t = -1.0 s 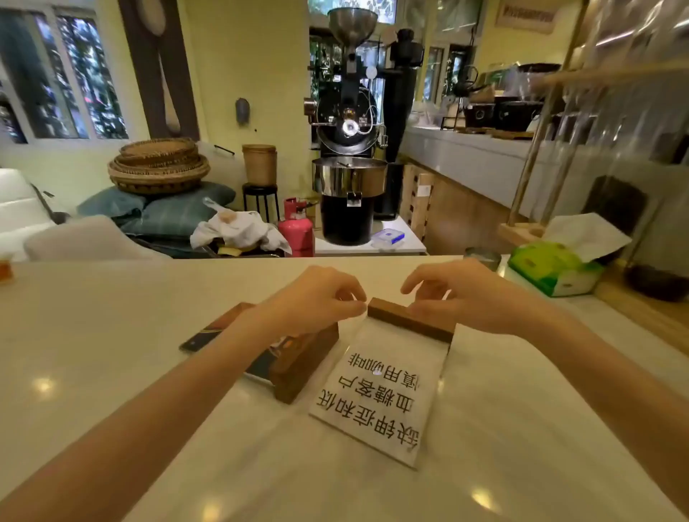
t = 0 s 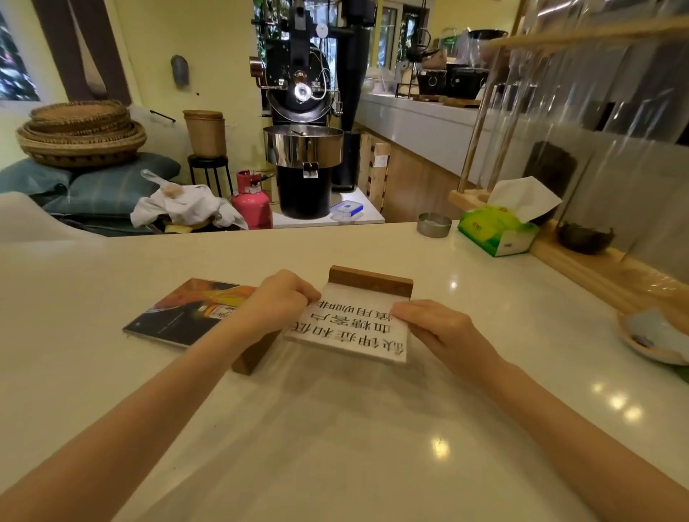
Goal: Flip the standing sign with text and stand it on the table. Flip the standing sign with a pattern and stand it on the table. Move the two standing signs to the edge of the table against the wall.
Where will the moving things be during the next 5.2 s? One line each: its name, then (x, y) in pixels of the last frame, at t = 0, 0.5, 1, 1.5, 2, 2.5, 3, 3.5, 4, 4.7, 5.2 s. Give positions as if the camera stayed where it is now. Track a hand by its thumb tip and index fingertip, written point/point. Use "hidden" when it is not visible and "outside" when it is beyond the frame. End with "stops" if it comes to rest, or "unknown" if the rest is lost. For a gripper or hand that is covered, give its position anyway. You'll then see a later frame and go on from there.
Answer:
white text sign with wooden base: (355, 315) (377, 250) (379, 241) (379, 239) (386, 233) (386, 233) (386, 233) (386, 233) (386, 233) (380, 240) (405, 245)
colorful picture sign with wooden base: (202, 317) (202, 317) (202, 317) (202, 317) (226, 320) (225, 321) (229, 280) (271, 274) (279, 277) (274, 278) (315, 269)
left hand: (301, 294)/(322, 291) (339, 241)/(343, 240) (346, 228)/(347, 226) (342, 233)/(333, 222) (205, 273)/(205, 294) (196, 338)/(191, 355) (211, 305)/(196, 301) (252, 311)/(244, 302) (262, 316)/(249, 296) (272, 316)/(267, 297) (319, 299)/(317, 286)
right hand: (407, 327)/(395, 309) (413, 265)/(411, 261) (414, 253)/(409, 247) (412, 244)/(419, 241) (271, 256)/(268, 255) (247, 298)/(248, 295) (263, 271)/(261, 260) (298, 275)/(295, 263) (307, 286)/(307, 260) (399, 267)/(402, 258) (418, 276)/(429, 274)

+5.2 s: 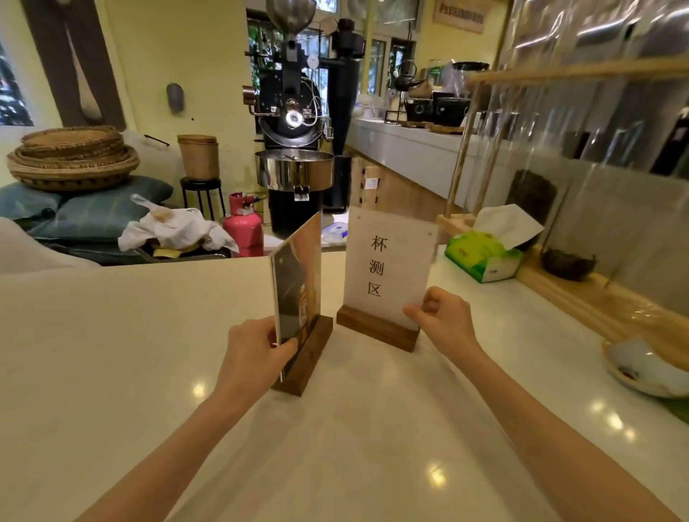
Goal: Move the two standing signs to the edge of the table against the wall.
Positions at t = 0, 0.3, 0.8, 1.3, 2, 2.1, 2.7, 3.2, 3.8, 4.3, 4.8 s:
white text sign with wooden base: (386, 278) (436, 276) (545, 262) (642, 246) (680, 236) (680, 236) (680, 236) (680, 236) (680, 236) (669, 248) (664, 248)
colorful picture sign with wooden base: (298, 301) (353, 289) (466, 270) (545, 261) (552, 264) (552, 266) (553, 268) (562, 271) (559, 274) stops
left hand: (299, 335)/(298, 321) (359, 320)/(361, 304) (478, 307)/(475, 280) (566, 297)/(540, 265) (583, 304)/(553, 277) (574, 314)/(553, 288) (554, 331)/(534, 297) (569, 336)/(544, 308) (574, 339)/(550, 313) (573, 341)/(547, 312) (568, 338)/(543, 310)
right hand: (402, 306)/(413, 305) (448, 313)/(462, 318) (534, 304)/(540, 296) (590, 301)/(600, 301) (617, 302)/(622, 309) (636, 293)/(633, 302) (587, 269)/(581, 265) (600, 273)/(593, 268) (622, 308)/(625, 306) (607, 296)/(605, 289) (604, 293)/(604, 286)

